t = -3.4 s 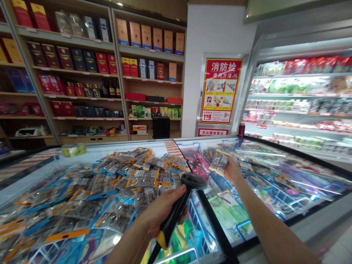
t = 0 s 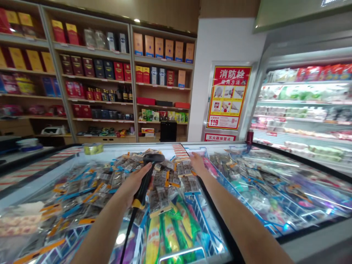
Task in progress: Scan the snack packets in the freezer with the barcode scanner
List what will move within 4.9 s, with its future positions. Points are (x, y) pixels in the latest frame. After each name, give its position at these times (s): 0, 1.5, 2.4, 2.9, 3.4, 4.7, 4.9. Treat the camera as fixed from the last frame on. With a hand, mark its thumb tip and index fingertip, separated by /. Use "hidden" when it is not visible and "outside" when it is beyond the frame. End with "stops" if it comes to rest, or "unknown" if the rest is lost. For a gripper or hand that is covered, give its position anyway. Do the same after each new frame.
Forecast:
black and yellow barcode scanner: (146, 180) (183, 199) (184, 199) (182, 199) (182, 199) (185, 204) (186, 206)
left hand: (154, 165)/(154, 175) (191, 183)/(190, 199) (192, 184)/(191, 198) (191, 183)/(190, 198) (190, 183)/(190, 197) (195, 190)/(193, 204) (197, 192)/(194, 205)

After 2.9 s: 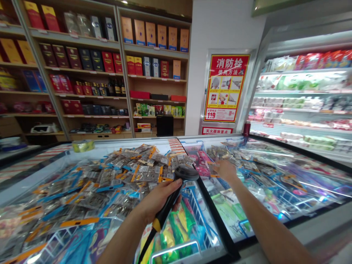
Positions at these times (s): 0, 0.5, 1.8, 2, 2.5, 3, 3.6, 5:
black and yellow barcode scanner: (173, 196) (172, 196) (175, 202) (176, 203) (175, 202) (175, 201) (174, 200) (173, 200)
clear snack packet with orange edges: (216, 168) (218, 170) (221, 159) stops
left hand: (182, 180)/(181, 194) (181, 180)/(181, 193) (186, 187)/(183, 201) (188, 189)/(186, 202) (186, 186)/(184, 200) (186, 185)/(184, 199) (184, 183)/(183, 198) (182, 182)/(183, 198)
right hand: (214, 167)/(217, 168) (216, 164)/(217, 164) (223, 157)/(224, 155) stops

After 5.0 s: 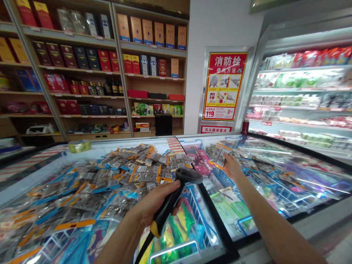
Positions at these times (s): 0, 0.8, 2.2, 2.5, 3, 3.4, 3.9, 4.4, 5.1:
right hand: (223, 154)/(224, 152) (214, 162)/(212, 158) (219, 158)/(220, 156) (219, 158)/(219, 157) (221, 157)/(221, 157) stops

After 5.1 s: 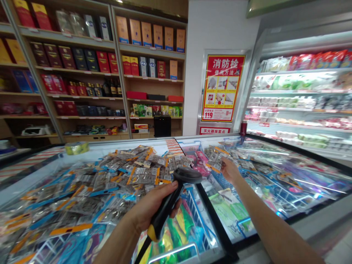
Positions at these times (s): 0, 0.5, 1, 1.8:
black and yellow barcode scanner: (170, 201) (170, 201) (173, 201) (185, 184)
left hand: (178, 183)/(180, 196) (177, 183)/(179, 197) (178, 183)/(182, 199) (193, 168)/(193, 182)
right hand: (221, 158)/(220, 156) (220, 158)/(220, 156) (221, 158)/(219, 156) (223, 151)/(220, 149)

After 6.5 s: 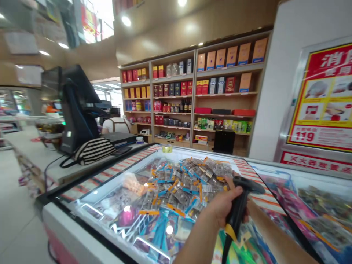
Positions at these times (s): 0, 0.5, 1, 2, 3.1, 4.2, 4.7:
black and yellow barcode scanner: (239, 205) (240, 208) (242, 207) (252, 220) (263, 232) stops
clear snack packet with orange edges: hidden hidden (262, 194) (328, 209) hidden (330, 209) (330, 209)
left hand: (234, 189)/(248, 202) (236, 191)/(249, 203) (245, 190)/(256, 205) (258, 202)/(263, 220) (277, 217)/(279, 240) (276, 218)/(278, 239) (275, 218)/(275, 238)

